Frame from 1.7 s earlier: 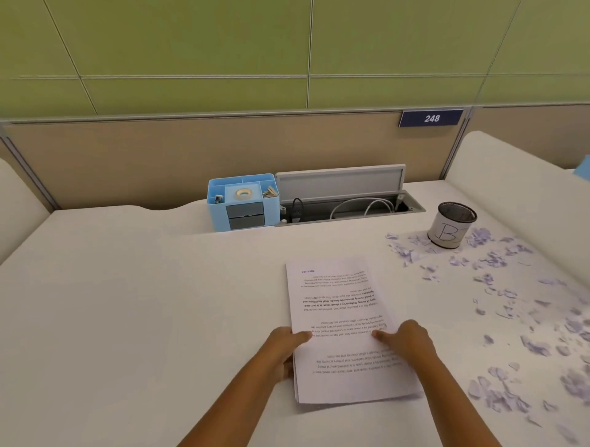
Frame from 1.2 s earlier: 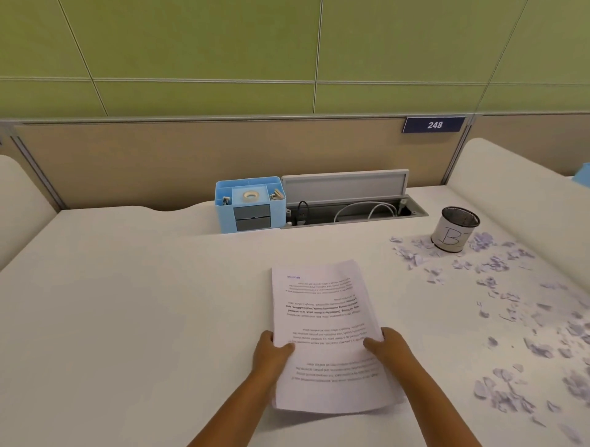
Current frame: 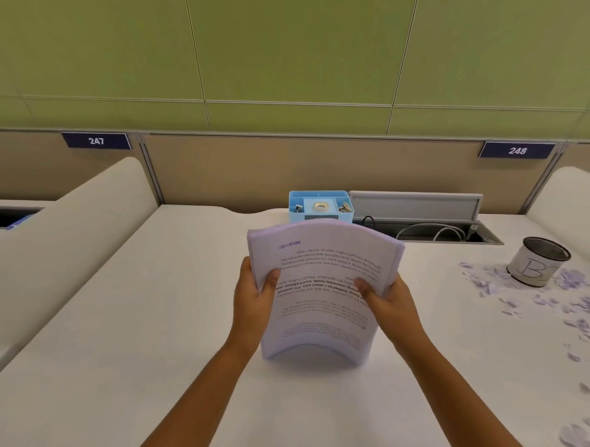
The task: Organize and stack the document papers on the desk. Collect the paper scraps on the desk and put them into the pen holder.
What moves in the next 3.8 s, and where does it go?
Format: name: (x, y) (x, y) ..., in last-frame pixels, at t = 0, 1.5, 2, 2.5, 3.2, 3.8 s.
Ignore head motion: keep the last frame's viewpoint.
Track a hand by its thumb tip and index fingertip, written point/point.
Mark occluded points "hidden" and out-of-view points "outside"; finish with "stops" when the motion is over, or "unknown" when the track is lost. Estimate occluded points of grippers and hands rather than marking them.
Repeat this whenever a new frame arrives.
stack of printed papers: (321, 288) (249, 283) (249, 256) (251, 247) (250, 242) (250, 242)
left hand: (279, 266)/(273, 256) (202, 294)/(202, 292) (206, 258)/(203, 253) (210, 247)/(208, 243) (207, 294)/(199, 293) (259, 354)/(262, 327)
right hand: (354, 278)/(360, 262) (270, 298)/(272, 294) (267, 268)/(269, 269) (267, 256)/(271, 257) (267, 292)/(269, 279) (267, 365)/(263, 370)

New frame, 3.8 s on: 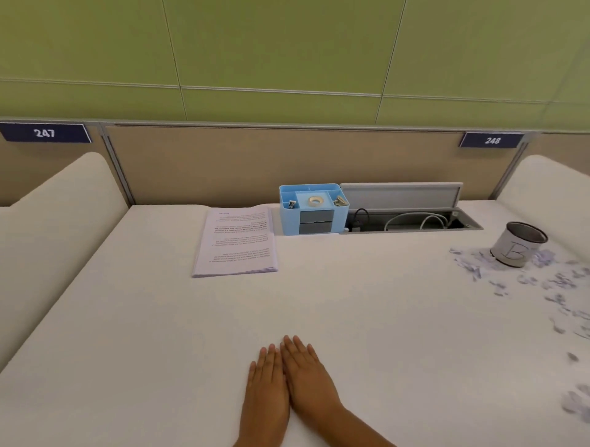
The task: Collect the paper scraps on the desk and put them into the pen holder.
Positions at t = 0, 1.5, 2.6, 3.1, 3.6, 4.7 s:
pile of paper scraps: (553, 300) (553, 300) (583, 356) outside stops
pinch of paper scraps: hidden hidden (582, 362) (578, 343) (555, 250) hidden
left hand: (276, 366)/(275, 336) (493, 341)/(461, 317) (473, 323)/(452, 302) (451, 312)/(432, 294) (452, 312)/(432, 298) (452, 308)/(432, 299)
right hand: (285, 375)/(278, 380) outside/(588, 358) (584, 367)/(563, 336) (587, 348)/(574, 340) (556, 252)/(553, 246) (458, 243)/(450, 237)

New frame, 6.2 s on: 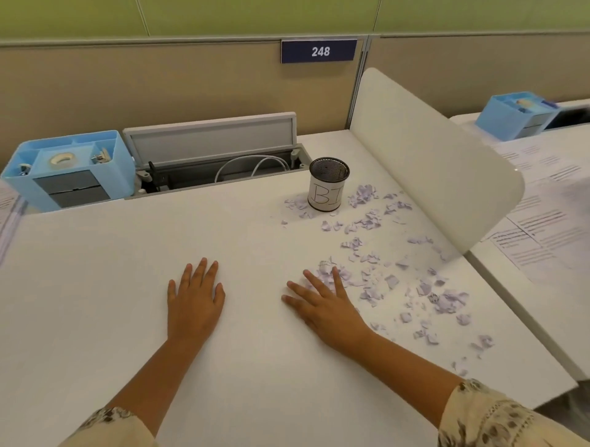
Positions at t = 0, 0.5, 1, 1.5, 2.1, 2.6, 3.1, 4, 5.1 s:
pile of paper scraps: (346, 278) (355, 293) (355, 293) (355, 293) (355, 293) (355, 293) (358, 264) (350, 291) (350, 291)
pinch of paper scraps: hidden (308, 287) (316, 247) (323, 165) hidden hidden hidden hidden hidden
right hand: (303, 314)/(290, 300) (319, 291)/(303, 274) (318, 242)/(312, 236) (322, 159)/(322, 155) (268, 200)/(275, 187) (275, 224)/(279, 217) (262, 228)/(290, 211) (300, 231)/(309, 216) (330, 242)/(324, 241)

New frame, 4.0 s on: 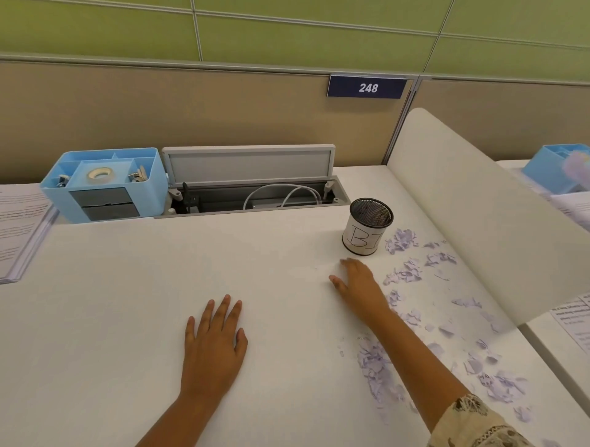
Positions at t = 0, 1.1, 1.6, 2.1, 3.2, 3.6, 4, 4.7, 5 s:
pile of paper scraps: (383, 355) (383, 355) (383, 355) (383, 355) (383, 355) (406, 358) (414, 367) (413, 359) (413, 359)
pinch of paper scraps: hidden (359, 301) (368, 202) hidden hidden hidden hidden hidden hidden
pinch of paper scraps: hidden hidden hidden hidden hidden hidden hidden (422, 373) (435, 367)
left hand: (238, 320)/(234, 311) (238, 320)/(233, 313) (237, 320)/(234, 313) (237, 330)/(234, 312) stops
right hand: (332, 275)/(343, 259) (365, 293)/(358, 289) (372, 200)/(365, 199) (336, 267)/(320, 264) (493, 427)/(545, 425) (470, 365)/(514, 364) (452, 391)/(472, 360) (429, 381)/(417, 359) (441, 369)/(431, 354)

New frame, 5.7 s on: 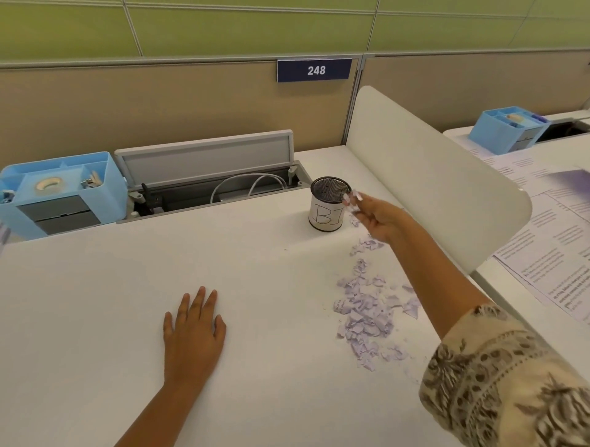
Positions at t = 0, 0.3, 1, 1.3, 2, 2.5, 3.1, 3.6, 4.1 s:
pile of paper scraps: (367, 313) (367, 313) (367, 313) (367, 313) (367, 313) (367, 313) (368, 305) (354, 307) (354, 307)
pinch of paper scraps: (351, 200) (335, 184) hidden hidden hidden hidden hidden hidden hidden
pinch of paper scraps: hidden hidden hidden hidden hidden hidden (391, 300) (385, 293) (383, 287)
right hand: (351, 196)/(345, 193) (336, 186)/(331, 179) (251, 269)/(264, 242) (292, 267)/(318, 242) (411, 301)/(431, 286) (401, 334)/(417, 300) (374, 314)/(396, 279) (381, 299)/(388, 298) (379, 293)/(391, 297)

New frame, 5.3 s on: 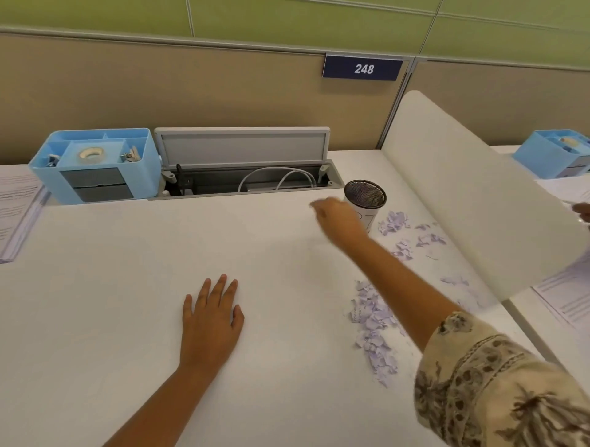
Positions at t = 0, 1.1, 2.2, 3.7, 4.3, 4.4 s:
pile of paper scraps: (373, 323) (392, 306) (396, 306) (395, 316) (409, 323) (409, 323)
pinch of paper scraps: hidden hidden hidden (343, 305) (352, 307) (361, 299)
right hand: (318, 208)/(311, 201) (337, 336)/(335, 319) (378, 353)/(385, 317) (338, 313)/(337, 293) (364, 306)/(348, 298) (372, 297)/(357, 291)

